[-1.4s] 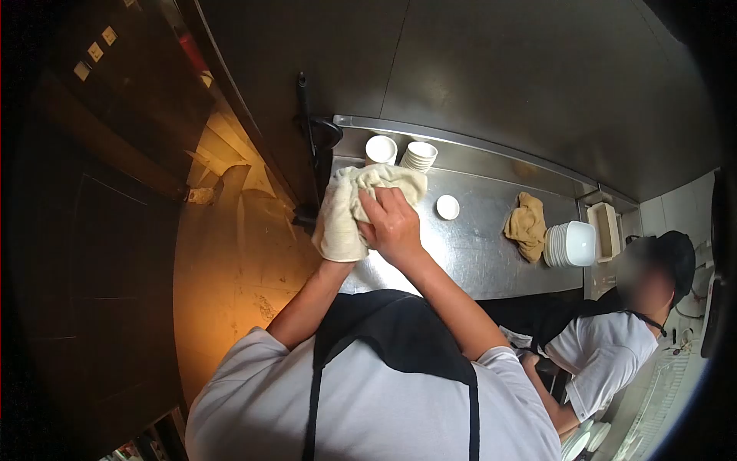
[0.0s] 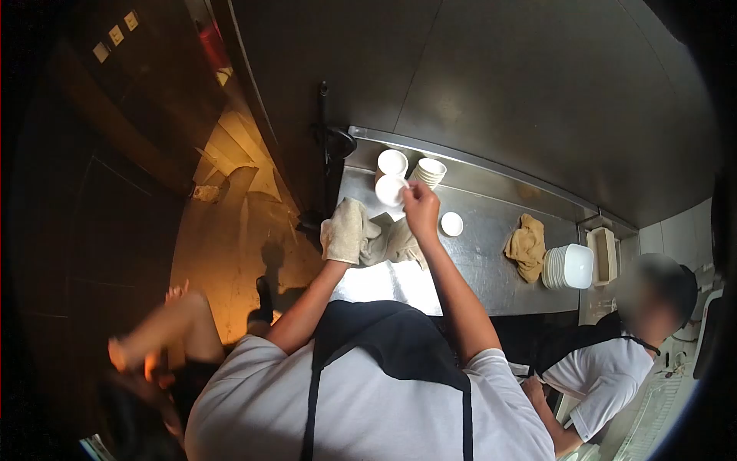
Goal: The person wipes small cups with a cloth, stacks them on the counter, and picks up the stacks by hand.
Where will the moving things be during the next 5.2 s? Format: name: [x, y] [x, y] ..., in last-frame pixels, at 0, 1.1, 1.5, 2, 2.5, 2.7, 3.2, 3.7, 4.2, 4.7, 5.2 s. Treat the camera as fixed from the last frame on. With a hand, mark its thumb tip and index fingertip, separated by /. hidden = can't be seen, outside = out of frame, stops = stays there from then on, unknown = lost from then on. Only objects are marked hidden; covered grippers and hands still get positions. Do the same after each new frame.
cream wiping cloth: [368, 236] [382, 238] [386, 239] [389, 240] [396, 237] [395, 240] [335, 223] [367, 219] [372, 227] [379, 228] [379, 238]
small white cup: [451, 225] [447, 251] [455, 275] [463, 339] [475, 346] [445, 254] [327, 195] hidden hidden hidden [414, 217]
left hand: [356, 207]/[355, 210] [373, 210]/[383, 220] [371, 208]/[380, 217] [389, 216]/[393, 223] [403, 207]/[414, 220] [400, 210]/[416, 221] [312, 180]/[326, 181] [373, 205]/[378, 195] [383, 207]/[387, 202] [384, 202]/[388, 198] [393, 233]/[390, 223]
right hand: [403, 189]/[405, 185] [443, 276]/[440, 264] [445, 299]/[447, 287] [451, 354]/[455, 352] [466, 358]/[468, 355] [430, 283]/[435, 274] [379, 240]/[384, 226] [379, 224]/[381, 206] [390, 216]/[395, 213] [405, 211]/[413, 200] [419, 216]/[421, 214]

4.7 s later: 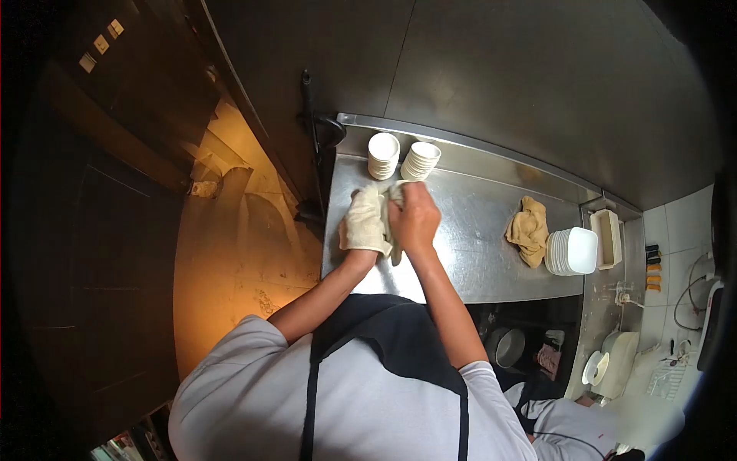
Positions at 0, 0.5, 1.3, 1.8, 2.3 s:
cream wiping cloth: [371, 220] [374, 228] [383, 231] stops
stack of small white cups: [383, 156] [383, 156] [383, 156] [388, 156] [385, 176]
stack of small white cups: [420, 161] [420, 161] [420, 161] [420, 162] [435, 188]
left hand: [373, 194]/[378, 189] [385, 224]/[383, 213] [369, 144]/[355, 150] [390, 144]/[383, 150] [374, 162]/[393, 168]
right hand: [395, 203]/[402, 192] [411, 207]/[413, 204] [446, 153]/[452, 164] [429, 149]/[420, 152] [454, 181]/[435, 175]

